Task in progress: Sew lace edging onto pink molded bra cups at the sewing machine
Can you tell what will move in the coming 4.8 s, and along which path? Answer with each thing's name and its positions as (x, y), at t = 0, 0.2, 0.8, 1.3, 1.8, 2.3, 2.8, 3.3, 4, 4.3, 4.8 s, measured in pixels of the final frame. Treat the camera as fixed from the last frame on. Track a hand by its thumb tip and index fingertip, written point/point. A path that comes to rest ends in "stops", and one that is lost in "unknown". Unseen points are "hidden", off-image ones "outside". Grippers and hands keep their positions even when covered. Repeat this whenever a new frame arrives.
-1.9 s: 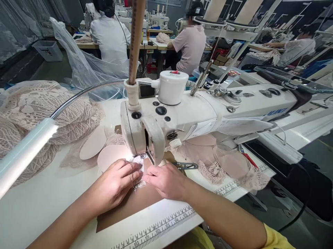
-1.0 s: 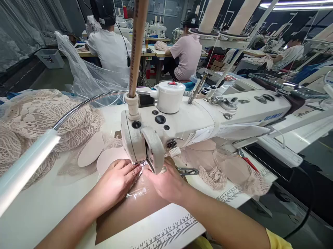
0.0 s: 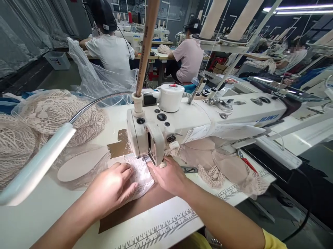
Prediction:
pink lace bra cup with oval pad: (99, 170) (100, 172) (100, 171) (100, 171) (100, 171) (98, 168) (97, 164) (92, 161) (133, 201) (125, 199) (128, 207)
small dark thread snips: (189, 169) (189, 169) (189, 169) (189, 169) (189, 169) (189, 169) (189, 169) (189, 169) (177, 171) (174, 168) (157, 180)
left hand: (135, 182)/(134, 174) (142, 193)/(144, 185) (140, 180)/(144, 185) (141, 180)/(145, 172) (138, 177)/(142, 173) (135, 174)/(141, 172) (130, 169)/(138, 171) (133, 165)/(132, 165) (131, 211)/(140, 190) (124, 176)/(121, 158) (127, 182)/(125, 184)
right hand: (155, 168)/(151, 167) (155, 168)/(153, 170) (149, 181)/(148, 184) (149, 182)/(153, 185) (151, 179)/(157, 185) (149, 177)/(155, 182) (147, 177)/(148, 176) (146, 175)/(142, 166) (187, 176)/(178, 173) (191, 178)/(174, 169) (160, 182)/(150, 172)

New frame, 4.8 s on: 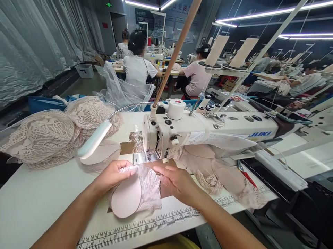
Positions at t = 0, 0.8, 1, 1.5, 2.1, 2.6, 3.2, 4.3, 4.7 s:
pink lace bra cup with oval pad: (134, 192) (133, 203) (133, 204) (134, 209) (140, 196) (141, 185) (137, 185) (135, 175) (134, 173)
small dark thread snips: (160, 173) (148, 177) (150, 177) (149, 179) (157, 172) (155, 171) (154, 171) stops
left hand: (136, 171)/(133, 174) (140, 180)/(132, 190) (140, 181)/(125, 187) (142, 183)/(126, 188) (133, 167)/(127, 171) (141, 160)/(142, 162) (143, 170)/(145, 163) (144, 164)/(148, 168) (140, 163)/(143, 165)
right hand: (162, 176)/(154, 167) (145, 179)/(141, 179) (146, 180)/(142, 179) (143, 180)/(142, 181) (154, 174)/(153, 175) (157, 174)/(153, 173) (157, 174)/(155, 174) (158, 174)/(151, 167) (157, 174)/(151, 166)

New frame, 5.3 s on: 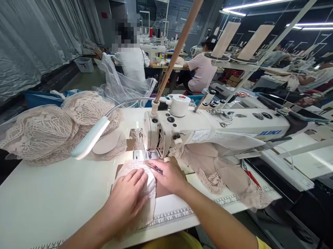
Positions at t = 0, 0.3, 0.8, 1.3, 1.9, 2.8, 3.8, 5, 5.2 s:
pink lace bra cup with oval pad: (136, 192) (136, 202) (142, 208) (143, 206) (141, 204) (165, 207) stops
pink lace bra cup with oval pad: (108, 144) (108, 144) (108, 144) (108, 144) (118, 155) (116, 203) (119, 208) (124, 206) (122, 201)
small dark thread snips: (156, 169) (152, 175) (152, 170) (151, 176) (141, 204) (144, 173) (147, 176) (146, 175) (148, 179)
left hand: (143, 194)/(148, 175) (125, 183)/(123, 166) (141, 175)/(140, 180) (146, 177)/(142, 185) (123, 153)/(122, 144) (129, 178)/(133, 163) (138, 179)/(130, 188) (135, 184)/(130, 189) (123, 181)/(118, 186)
right hand: (152, 170)/(146, 163) (149, 179)/(142, 165) (151, 175)/(145, 164) (145, 179)/(143, 178) (151, 200)/(148, 202) (137, 179)/(145, 183) (142, 182)/(139, 177) (138, 179)/(138, 178) (140, 181)/(143, 185)

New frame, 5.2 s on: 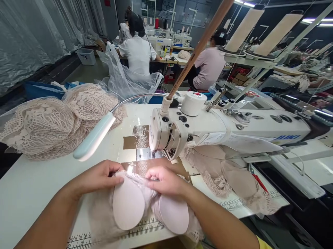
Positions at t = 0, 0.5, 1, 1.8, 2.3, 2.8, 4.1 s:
pink lace bra cup with oval pad: (126, 203) (124, 206) (123, 202) (130, 208) (130, 205) (130, 208) (61, 171)
small dark thread snips: (152, 179) (150, 172) (152, 172) (149, 175) (149, 167) (147, 176) hidden
left hand: (127, 181)/(121, 185) (138, 178)/(135, 181) (139, 173)/(133, 182) (142, 178)/(137, 183) (141, 177)/(136, 183) (142, 179)/(133, 188) (36, 171)/(41, 173)
right hand: (145, 182)/(147, 186) (144, 176)/(142, 177) (147, 176)/(144, 171) (141, 180)/(141, 173) (149, 171)/(146, 167) (143, 178)/(141, 178) (94, 160)/(87, 158)

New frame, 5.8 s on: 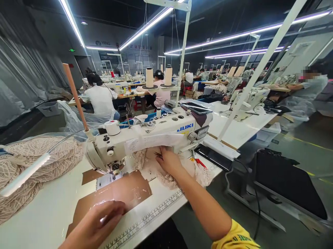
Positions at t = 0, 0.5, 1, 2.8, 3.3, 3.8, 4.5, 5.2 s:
small dark thread snips: (159, 156) (143, 216) hidden (144, 183) stops
pink lace and mesh bra cup: hidden hidden hidden (72, 207) (96, 236) (89, 248) outside outside
right hand: (160, 157)/(160, 149) (137, 227)/(140, 218) (125, 207)/(124, 205) (100, 214)/(100, 212) (87, 225)/(89, 219) unknown

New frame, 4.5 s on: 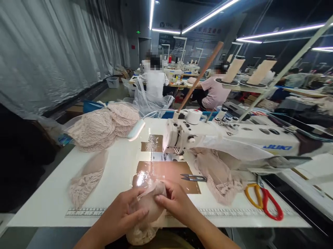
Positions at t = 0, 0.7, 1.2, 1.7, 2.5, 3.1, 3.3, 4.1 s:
pink lace and mesh bra cup: (88, 178) (67, 183) (161, 225) (171, 214) (176, 206) (174, 179) (175, 180) (174, 170)
pink lace and mesh bra cup: (147, 210) (117, 200) (121, 200) (94, 178) stops
left hand: (145, 207)/(146, 196) (70, 178)/(77, 173) (120, 198)/(123, 188) (133, 216)/(138, 189) (157, 225)/(158, 190) (160, 197)/(156, 209) (156, 190)/(157, 205) unknown
right hand: (155, 197)/(159, 198) (117, 176)/(122, 162) (190, 208)/(176, 190) (158, 233)/(159, 239) (164, 224)/(170, 230) (176, 186)/(167, 198) (173, 196)/(177, 205) (166, 195)/(169, 194)

